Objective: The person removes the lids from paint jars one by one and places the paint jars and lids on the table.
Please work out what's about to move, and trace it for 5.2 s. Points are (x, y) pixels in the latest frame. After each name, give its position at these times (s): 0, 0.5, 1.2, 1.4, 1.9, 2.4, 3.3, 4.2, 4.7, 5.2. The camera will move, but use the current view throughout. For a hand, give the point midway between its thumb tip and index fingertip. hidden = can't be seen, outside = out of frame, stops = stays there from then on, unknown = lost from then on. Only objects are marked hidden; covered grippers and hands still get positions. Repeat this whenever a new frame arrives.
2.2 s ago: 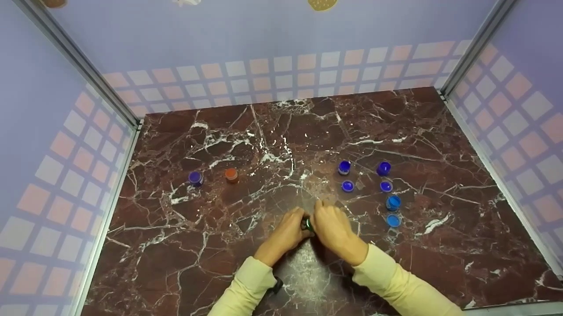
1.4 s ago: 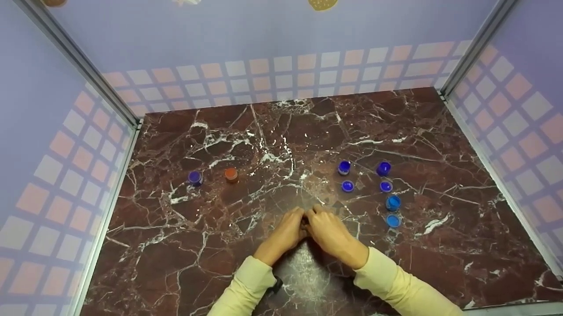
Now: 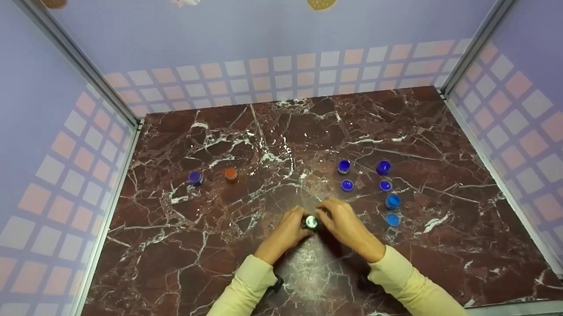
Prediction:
green jar lid: (311, 221) (306, 221) (307, 220) (306, 221) hidden hidden (309, 222) (313, 220) (318, 219) (329, 218)
right hand: (313, 207) (307, 212) (304, 218) (304, 220) (308, 224) (305, 224) (303, 220) (308, 218) (314, 215) (324, 215)

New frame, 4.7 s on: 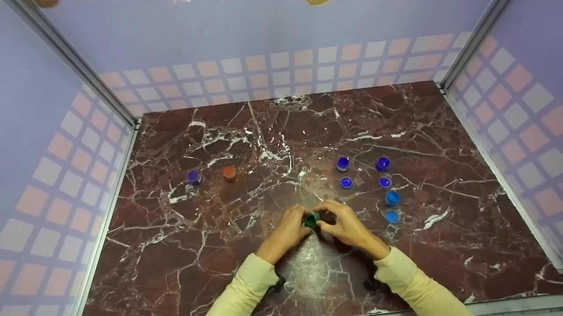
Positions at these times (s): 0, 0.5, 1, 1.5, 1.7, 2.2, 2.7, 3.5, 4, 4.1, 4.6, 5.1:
green paint jar: (310, 222) (316, 220) (324, 214) (338, 207) (344, 204) (350, 201) stops
green jar lid: (317, 217) (328, 216) (344, 219) (357, 222) (359, 226) (357, 224) (357, 221) stops
left hand: (308, 219) (313, 218) (321, 212) (334, 205) (339, 202) (345, 198) (349, 196) (349, 196) (348, 196) (347, 196) (347, 198) (331, 197)
right hand: (313, 213) (323, 213) (339, 213) (351, 217) (353, 220) (351, 221) (351, 217) stops

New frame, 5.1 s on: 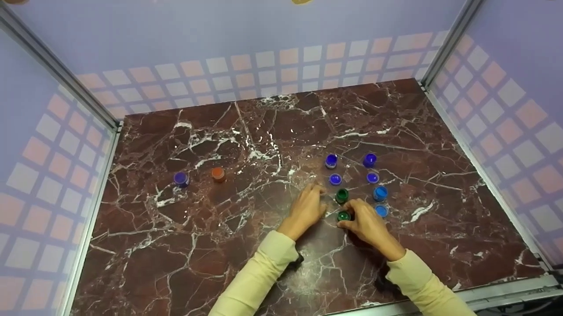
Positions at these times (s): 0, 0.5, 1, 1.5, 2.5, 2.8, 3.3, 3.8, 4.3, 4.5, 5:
orange paint jar: (218, 175) (218, 175) (218, 175) (218, 175) (218, 173) (220, 175) (228, 181) (243, 192) (259, 200) (265, 203) (282, 213)
left hand: (320, 194) (283, 195) (226, 176) (210, 165) (219, 170) (220, 172) (229, 179) (245, 190) (260, 199) (266, 202) (284, 211)
right hand: (338, 214) (337, 214) (338, 215) (337, 214) (337, 214) (338, 214) (338, 215) (338, 215) (340, 211) (341, 210) (327, 209)

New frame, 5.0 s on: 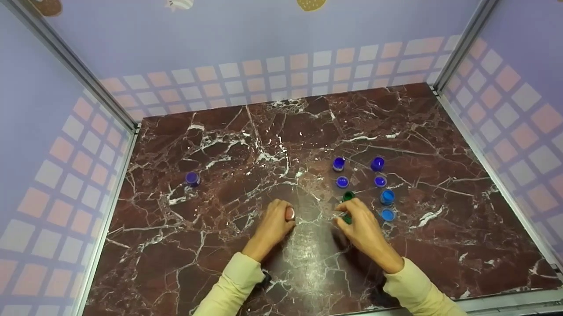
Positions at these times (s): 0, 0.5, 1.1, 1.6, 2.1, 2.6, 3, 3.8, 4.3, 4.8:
orange paint jar: (289, 214) (298, 220) (297, 221) (295, 216) stops
left hand: (290, 212) (299, 219) (293, 221) (295, 216) stops
right hand: (333, 211) (307, 213) (296, 216) (294, 213) (292, 219) (295, 221) (300, 203) (294, 213) (294, 218) (297, 217)

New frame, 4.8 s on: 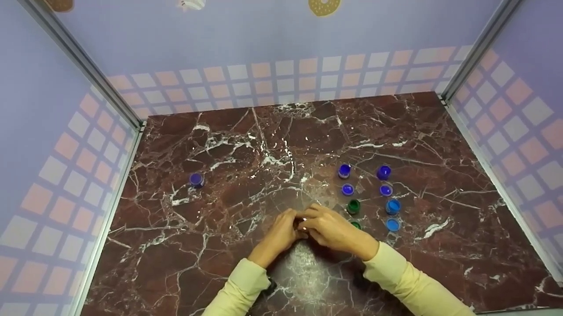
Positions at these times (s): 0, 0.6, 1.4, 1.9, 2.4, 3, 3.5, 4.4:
right hand: (301, 224) (302, 213) (298, 223) (299, 227) (302, 208) (298, 219) stops

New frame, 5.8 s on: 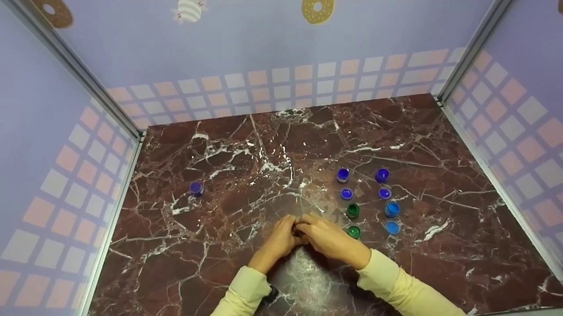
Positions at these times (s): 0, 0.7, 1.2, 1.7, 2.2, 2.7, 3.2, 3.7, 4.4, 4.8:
right hand: (298, 230) (298, 231) (299, 217) (298, 225) (297, 232) (299, 234) (299, 216) (298, 225) stops

